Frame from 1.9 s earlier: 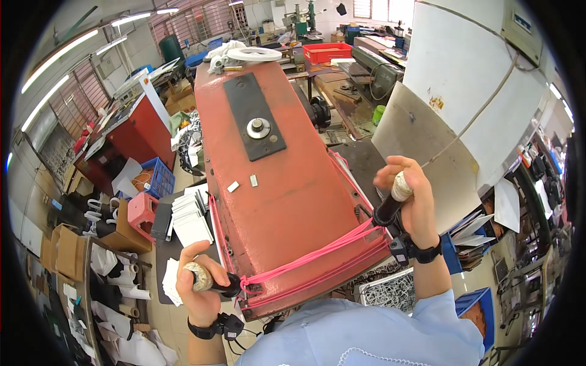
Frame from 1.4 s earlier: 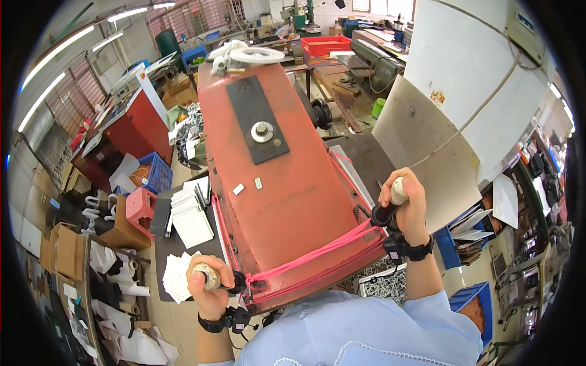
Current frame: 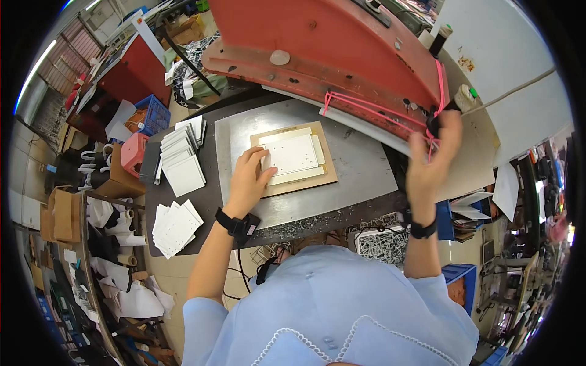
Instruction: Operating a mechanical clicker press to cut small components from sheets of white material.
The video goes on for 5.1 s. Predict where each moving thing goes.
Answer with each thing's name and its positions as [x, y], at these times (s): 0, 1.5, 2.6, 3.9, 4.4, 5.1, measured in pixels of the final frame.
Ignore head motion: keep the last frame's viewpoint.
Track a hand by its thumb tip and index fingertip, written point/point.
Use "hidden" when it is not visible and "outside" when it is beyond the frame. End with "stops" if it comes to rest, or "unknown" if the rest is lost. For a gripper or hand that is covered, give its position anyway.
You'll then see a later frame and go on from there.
red swing-arm press head: [339, 53] [321, 39] stops
white punched card: [289, 152] [257, 176] [182, 228] hidden hidden hidden
stack of white punched cards: [176, 228] [176, 228] [171, 237] [165, 237] [172, 232] [196, 299]
left hand: [274, 170]/[266, 153] [243, 190]/[233, 173] [181, 239]/[166, 216] [188, 235]/[168, 225] [190, 229]/[174, 228] [210, 301]/[199, 299]
right hand: [419, 133]/[442, 113] [373, 195]/[372, 192] [192, 237]/[191, 200] [173, 222]/[176, 210] [174, 219]/[178, 209] [206, 295]/[198, 286]

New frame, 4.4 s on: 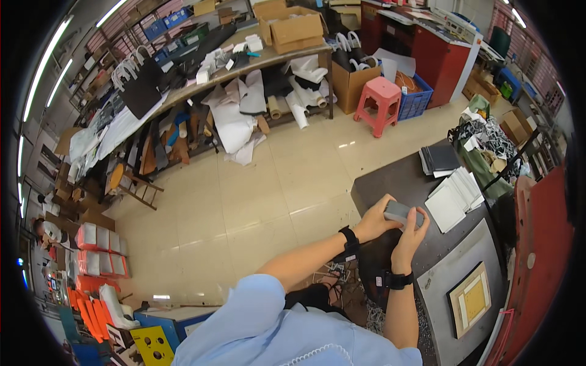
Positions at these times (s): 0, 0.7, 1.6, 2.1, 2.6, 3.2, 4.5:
stack of white punched cards: [403, 214] [318, 242] [248, 127] [234, 102] [244, 39] [238, 54] [239, 44]
left hand: [400, 225]/[393, 204] [318, 255]/[310, 237] [250, 131]/[249, 127] [232, 106]/[225, 105] [218, 94]/[218, 94] [216, 94]/[214, 96] [225, 91]/[223, 94]
right hand: [413, 212]/[415, 208] [325, 251]/[329, 237] [256, 127]/[254, 123] [238, 99]/[234, 98] [246, 39]/[249, 35] [239, 52]/[240, 50] [241, 36]/[239, 36]

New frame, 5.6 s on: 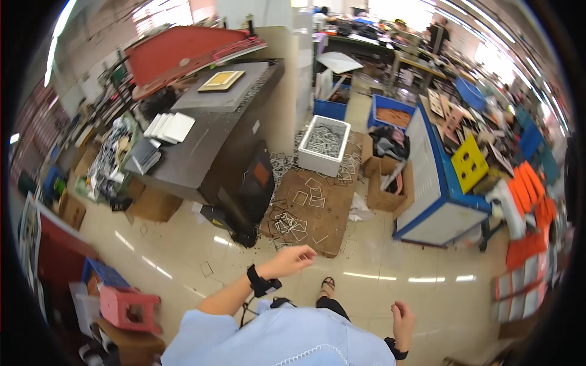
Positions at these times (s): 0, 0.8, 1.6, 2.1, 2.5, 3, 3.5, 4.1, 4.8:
red swing-arm press head: [183, 53] [183, 53] [183, 53] [183, 53] [183, 53] [183, 53] [183, 53] [183, 53] [200, 51]
white card: [179, 127] [179, 127] [179, 121] [247, 76] [234, 74] [221, 80] stops
left hand: [313, 263]/[314, 256] [196, 143]/[184, 137] [168, 131]/[164, 130] [240, 84]/[237, 89] [227, 86]/[221, 91] [221, 90]/[214, 89] [222, 92]/[212, 88] [210, 85]/[198, 86] [229, 85]/[229, 88]
right hand: [395, 308]/[396, 304] [343, 157]/[340, 157] [275, 86]/[273, 89] [252, 72]/[251, 79] [240, 70]/[242, 76] [227, 77]/[226, 82] [231, 77]/[225, 75] [239, 52]/[233, 47] [249, 31]/[251, 26]

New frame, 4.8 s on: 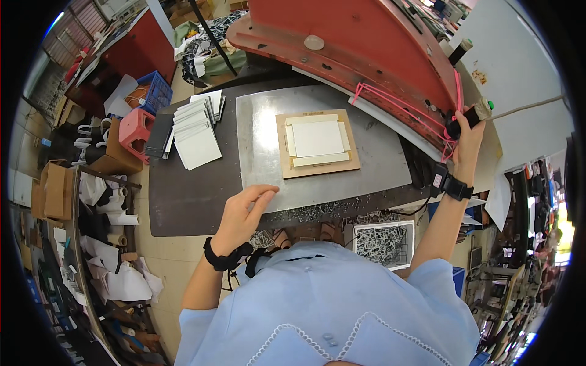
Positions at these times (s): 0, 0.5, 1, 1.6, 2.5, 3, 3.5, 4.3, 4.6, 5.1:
red swing-arm press head: [362, 48] [358, 80] [325, 98] [322, 108] [370, 85] [372, 52] [369, 45] stops
white card: [318, 139] [318, 139] [318, 139] [318, 139] [318, 139] [318, 139] [316, 137] [195, 192] stops
thin white offcut frame: hidden hidden hidden hidden hidden hidden hidden [317, 140] [324, 122] hidden
left hand: [270, 195]/[275, 190] [331, 225]/[342, 206] [179, 232]/[242, 180] [202, 213]/[230, 209] [381, 233]/[391, 172] [294, 155]/[292, 143] [296, 157]/[293, 145] [170, 196]/[157, 184] [204, 161]/[183, 143] [198, 158]/[179, 137]
right hand: [458, 111]/[472, 104] [469, 162]/[479, 143] [483, 135]/[467, 107] [454, 148]/[442, 139] [485, 125]/[485, 109] [459, 129]/[478, 116] [335, 142]/[344, 137] [319, 159]/[320, 156] [332, 143]/[332, 140] [416, 245]/[415, 241]

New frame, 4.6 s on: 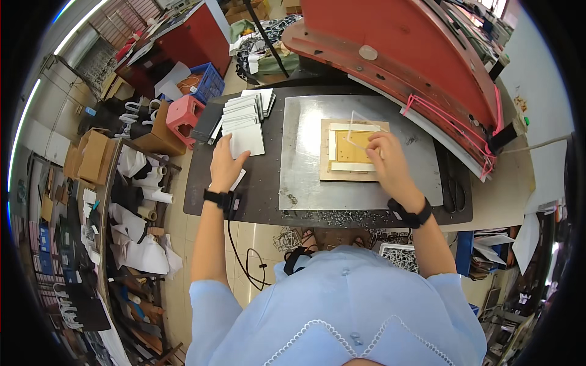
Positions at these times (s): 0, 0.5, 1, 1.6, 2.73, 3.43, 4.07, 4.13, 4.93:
red swing-arm press head: [412, 53] [412, 53] [412, 53] [412, 53] [412, 53] [412, 53] [411, 62] [411, 67] [389, 110]
white card: [246, 140] [249, 136] [245, 139] [341, 187] [355, 147] stops
left hand: [246, 153]/[229, 134] [240, 150]/[225, 128] [242, 147]/[224, 138] [320, 180]/[319, 172] [332, 161]/[333, 142] [298, 150]/[293, 130] [340, 205]/[344, 196] [352, 215]/[357, 202] [252, 188]/[326, 178]
right hand: [370, 152]/[371, 149] [437, 269]/[438, 265] [415, 222]/[416, 209] [364, 188]/[359, 185] [374, 160]/[374, 149] [473, 133]/[495, 123] [490, 141]/[503, 131] [485, 152]/[501, 139] [517, 149]/[509, 125]

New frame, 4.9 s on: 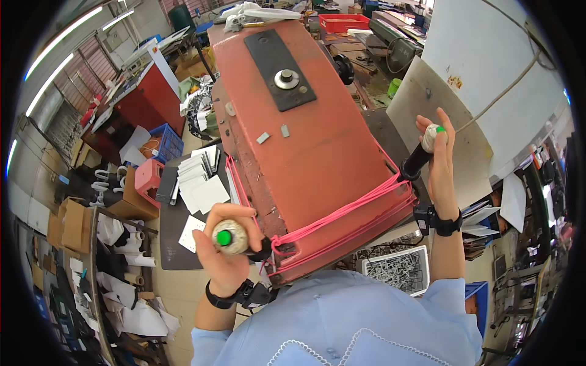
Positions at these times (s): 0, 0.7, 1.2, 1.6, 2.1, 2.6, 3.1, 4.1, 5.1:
red swing-arm press head: [302, 142] [284, 145] [294, 140] [321, 123] [333, 97] [333, 85] stops
white card: [296, 179] [296, 179] [296, 179] [296, 179] [296, 179] [296, 179] [255, 188] hidden [189, 220]
thin white offcut frame: hidden hidden hidden hidden hidden hidden [296, 181] [389, 246] hidden
white card: [211, 194] [211, 194] [211, 194] [211, 194] [211, 194] [211, 194] [211, 194] [215, 194] [309, 181]
left hand: [189, 229]/[250, 213] [197, 241]/[220, 230] [205, 256]/[229, 211] [330, 250]/[322, 197] [281, 195]/[279, 181] [283, 197]/[279, 181] [232, 193]/[232, 186] [212, 205]/[205, 182] [275, 197]/[274, 185]
right hand: [446, 130]/[435, 111] [418, 149]/[405, 144] [441, 120]/[414, 113] [456, 129]/[451, 117] [428, 140]/[440, 122] [316, 183]/[322, 178] [309, 193]/[308, 188] [406, 259]/[406, 254] [323, 179]/[325, 180]

